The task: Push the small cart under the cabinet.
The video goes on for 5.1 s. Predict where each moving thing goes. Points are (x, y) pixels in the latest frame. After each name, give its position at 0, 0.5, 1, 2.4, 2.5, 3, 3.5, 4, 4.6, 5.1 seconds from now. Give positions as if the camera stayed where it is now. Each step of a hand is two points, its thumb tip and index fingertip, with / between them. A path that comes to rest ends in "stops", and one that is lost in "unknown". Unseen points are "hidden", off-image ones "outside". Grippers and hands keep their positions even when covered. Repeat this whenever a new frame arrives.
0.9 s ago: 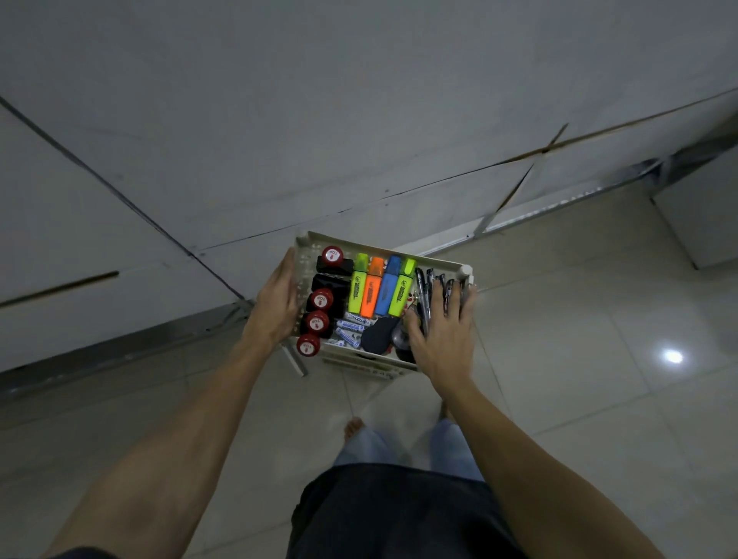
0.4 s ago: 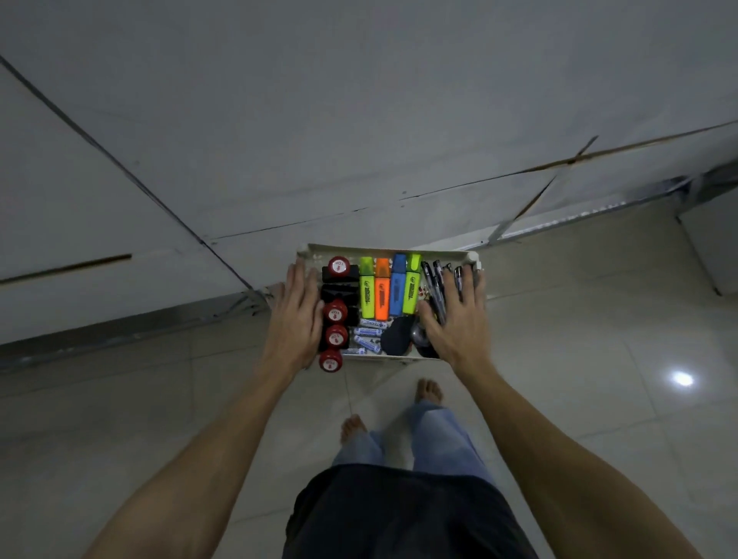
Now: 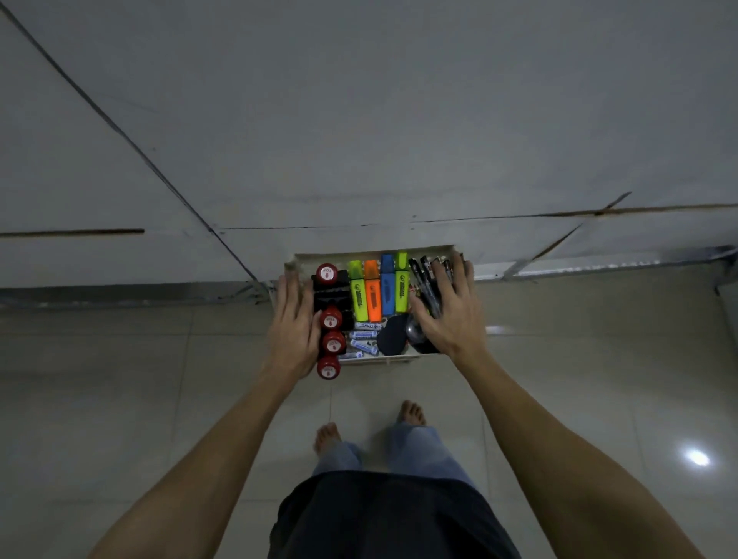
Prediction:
white multi-tier cart with stationery: (376, 308) (382, 296) (387, 297) (394, 282) (393, 278) (393, 282) (392, 281) (390, 277) (389, 273) (391, 265)
left hand: (318, 308)/(306, 279) (341, 305)/(328, 283) (330, 309)/(311, 282) (326, 255)/(311, 228) (326, 243)/(317, 218) (321, 242)/(319, 228) (320, 277)/(300, 254) (330, 324)/(317, 248) (352, 312)/(322, 256) (356, 306)/(332, 252)
right hand: (413, 296)/(438, 262) (425, 276)/(437, 240) (450, 278)/(465, 242) (473, 264)/(466, 282) (470, 263)/(463, 281) (463, 267)/(463, 274) (453, 280)/(478, 270) (414, 328)/(473, 260) (426, 316)/(456, 248) (440, 296)/(461, 227)

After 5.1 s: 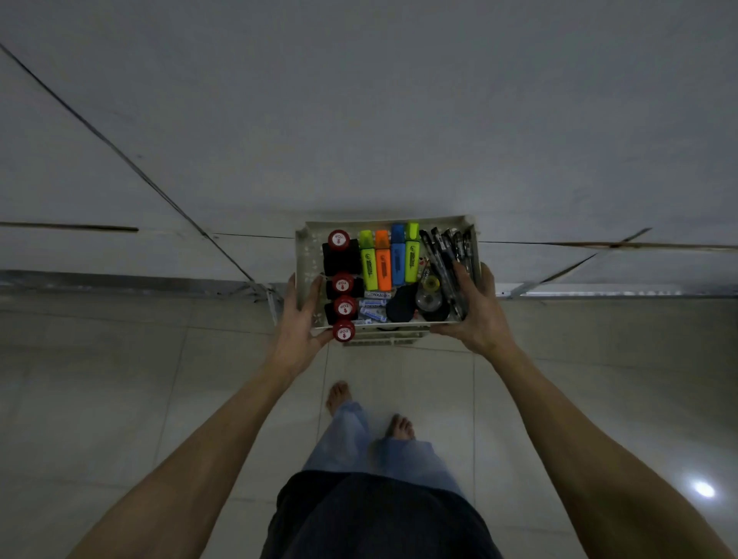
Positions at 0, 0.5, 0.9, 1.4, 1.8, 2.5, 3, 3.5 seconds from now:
left hand: (340, 333)/(319, 274) (346, 330)/(316, 275) (324, 369)/(297, 336) (333, 351)/(317, 329) (333, 336)/(324, 321) (333, 335)/(331, 326) (335, 334)/(330, 323) (335, 345)/(330, 336)
right hand: (427, 331)/(457, 258) (427, 338)/(455, 272) (455, 360)/(506, 319) (424, 346)/(450, 326) (426, 338)/(429, 335) (421, 338)/(430, 331) (423, 334)/(428, 328) (419, 344)/(425, 334)

